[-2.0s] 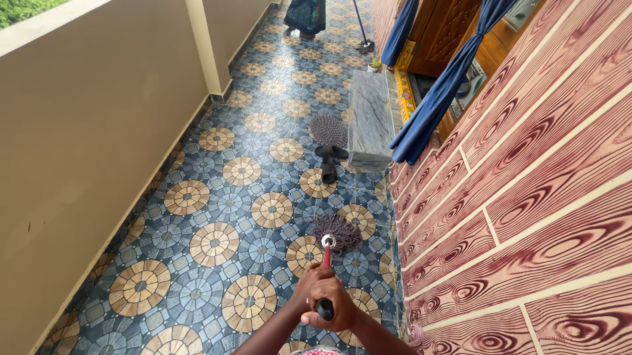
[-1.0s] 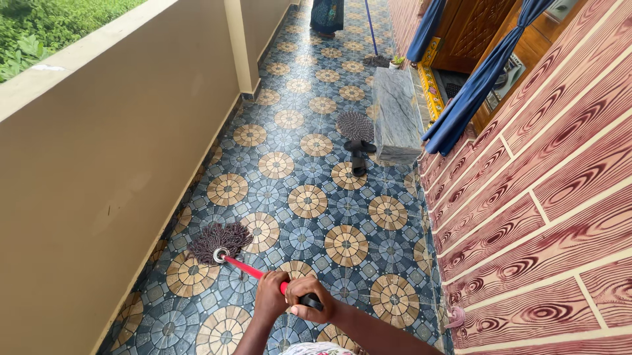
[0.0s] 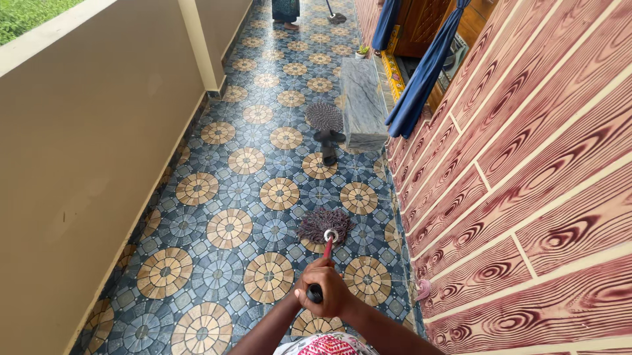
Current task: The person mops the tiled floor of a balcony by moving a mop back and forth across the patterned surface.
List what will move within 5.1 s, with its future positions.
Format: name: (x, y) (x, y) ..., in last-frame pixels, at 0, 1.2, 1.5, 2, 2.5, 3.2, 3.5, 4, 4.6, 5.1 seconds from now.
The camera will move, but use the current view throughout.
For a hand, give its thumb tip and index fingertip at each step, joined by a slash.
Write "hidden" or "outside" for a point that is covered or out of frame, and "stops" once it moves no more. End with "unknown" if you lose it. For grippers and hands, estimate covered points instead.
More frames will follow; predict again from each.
string mop with red handle: (328, 248) (351, 272) (293, 277) (186, 343) outside (343, 334) (384, 339) outside outside outside
left hand: (335, 276)/(333, 269) (341, 310)/(337, 308) (305, 312)/(300, 315) (250, 354)/(243, 352) outside outside/(365, 349) outside outside outside outside
right hand: (299, 295)/(312, 294) outside outside outside outside outside outside outside outside outside

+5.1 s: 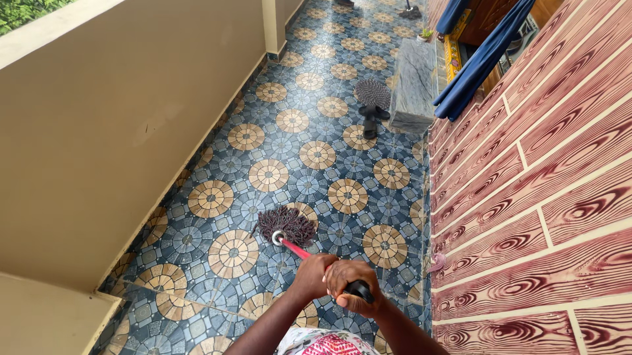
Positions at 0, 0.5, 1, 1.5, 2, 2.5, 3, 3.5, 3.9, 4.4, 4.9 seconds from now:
string mop with red handle: (292, 248) (288, 211) (319, 191) (388, 181) (413, 186) (410, 181) (368, 173) (287, 169) (285, 173) (347, 170) (407, 195)
left hand: (344, 282)/(336, 269) (313, 259)/(307, 236) (345, 236)/(341, 222) (392, 230)/(394, 219) (414, 230)/(418, 223) (416, 226)/(416, 217) (385, 215)/(383, 207) (328, 201)/(322, 198) (324, 204)/(318, 199) (367, 214)/(364, 207) (393, 227)/(396, 224)
right hand: (340, 305)/(341, 297) (317, 280)/(321, 276) (360, 249)/(364, 245) (397, 231)/(403, 231) (418, 215)/(416, 214) (408, 206)/(407, 203) (382, 205)/(387, 207) (335, 197)/(339, 199) (329, 201)/(332, 199) (364, 212)/(373, 214) (369, 221)/(383, 223)

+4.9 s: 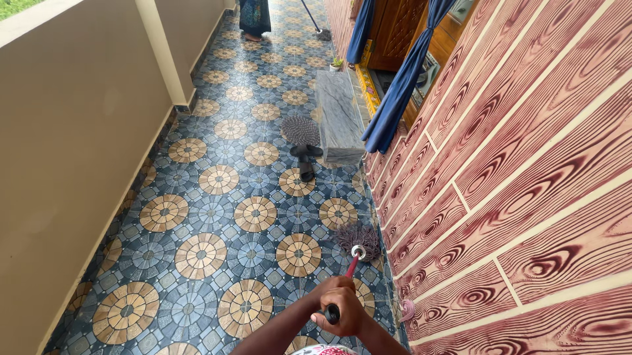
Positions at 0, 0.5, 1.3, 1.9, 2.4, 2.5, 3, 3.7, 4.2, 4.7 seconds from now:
string mop with red handle: (354, 264) (337, 263) (233, 265) (225, 265) (226, 264) (225, 266) (222, 264) (216, 261) (222, 268) (252, 268)
left hand: (349, 300)/(351, 294) (335, 299)/(339, 291) (278, 298)/(276, 285) (270, 284)/(266, 269) (272, 276)/(268, 268) (270, 277)/(266, 268) (262, 279)/(257, 273) (262, 288)/(260, 278) (262, 302)/(258, 290) (291, 308)/(285, 296)
right hand: (316, 320)/(332, 316) (312, 338)/(311, 320) (267, 318)/(277, 309) (247, 295)/(252, 288) (249, 284)/(261, 273) (247, 285)/(263, 272) (240, 283)/(253, 281) (218, 320)/(213, 292) (229, 333)/(248, 321) (263, 333)/(277, 327)

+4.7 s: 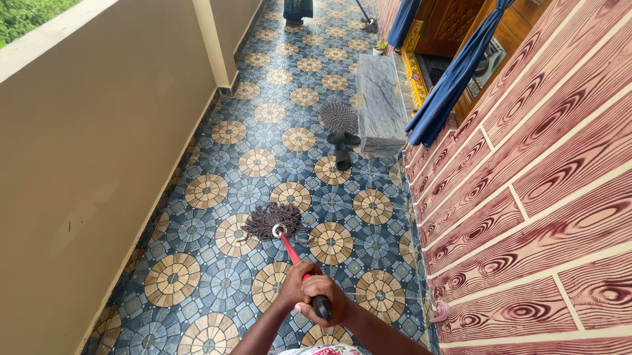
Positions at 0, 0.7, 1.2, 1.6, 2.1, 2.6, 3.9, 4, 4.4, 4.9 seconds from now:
string mop with red handle: (288, 247) (372, 236) (379, 234) (367, 233) (327, 232) (262, 236) (304, 255) (314, 259) (328, 258) (333, 248)
left hand: (323, 288)/(317, 277) (376, 274)/(379, 263) (384, 276)/(383, 267) (369, 268)/(369, 263) (335, 269)/(336, 262) (290, 276)/(287, 263) (328, 298)/(329, 283) (332, 301)/(335, 287) (336, 298)/(341, 286) (345, 269)/(343, 264)
right hand: (300, 310)/(312, 305) (351, 281)/(366, 281) (368, 299)/(366, 270) (350, 291)/(363, 285) (308, 288)/(321, 281) (265, 297)/(278, 288) (308, 324)/(320, 318) (309, 327)/(321, 322) (307, 328)/(323, 317) (328, 311)/(321, 293)

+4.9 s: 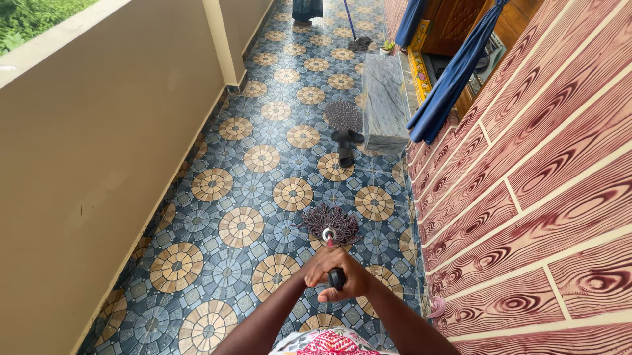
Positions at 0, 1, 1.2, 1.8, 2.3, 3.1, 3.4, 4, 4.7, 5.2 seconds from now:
string mop with red handle: (330, 243) (343, 217) (344, 214) (318, 215) (259, 212) (270, 221) (326, 220) (395, 239) (316, 232) (248, 239)
left hand: (343, 264)/(341, 258) (363, 248)/(364, 238) (364, 249)/(361, 241) (338, 251)/(335, 240) (290, 252)/(288, 242) (312, 263)/(308, 255) (350, 266)/(348, 258) (406, 284)/(404, 278) (336, 273)/(334, 263) (297, 277)/(293, 263)
right hand: (321, 303)/(315, 286) (348, 247)/(358, 248) (345, 250)/(354, 249) (314, 256)/(325, 253) (266, 268)/(276, 261) (297, 290)/(308, 283) (331, 291)/(344, 285) (381, 300)/(394, 297) (318, 294)/(329, 287) (286, 293)/(293, 288)

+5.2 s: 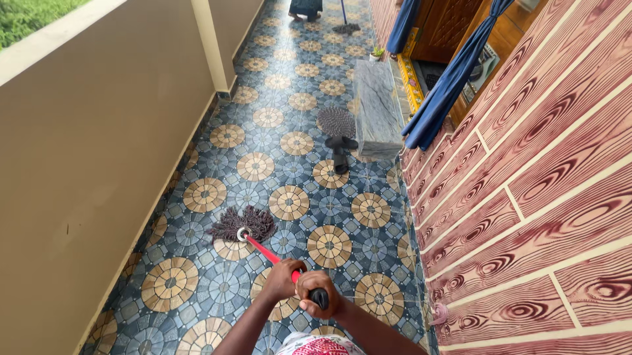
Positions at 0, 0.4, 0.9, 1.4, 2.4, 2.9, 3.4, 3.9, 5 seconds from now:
string mop with red handle: (261, 248) (277, 237) (359, 230) (390, 242) (291, 229) (274, 257) (260, 253) (272, 222) (337, 211)
left hand: (309, 284)/(303, 270) (318, 285)/(313, 273) (370, 274)/(368, 267) (410, 282)/(406, 269) (329, 249)/(325, 239) (323, 256)/(319, 247) (302, 262)/(294, 257) (290, 256)/(285, 255) (342, 242)/(343, 236)
right hand: (303, 302)/(310, 296) (309, 308)/(318, 303) (348, 294)/(359, 290) (401, 287)/(411, 285) (325, 260)/(331, 249) (304, 272)/(313, 263) (269, 288)/(288, 279) (262, 302)/(275, 291) (323, 270)/(336, 264)

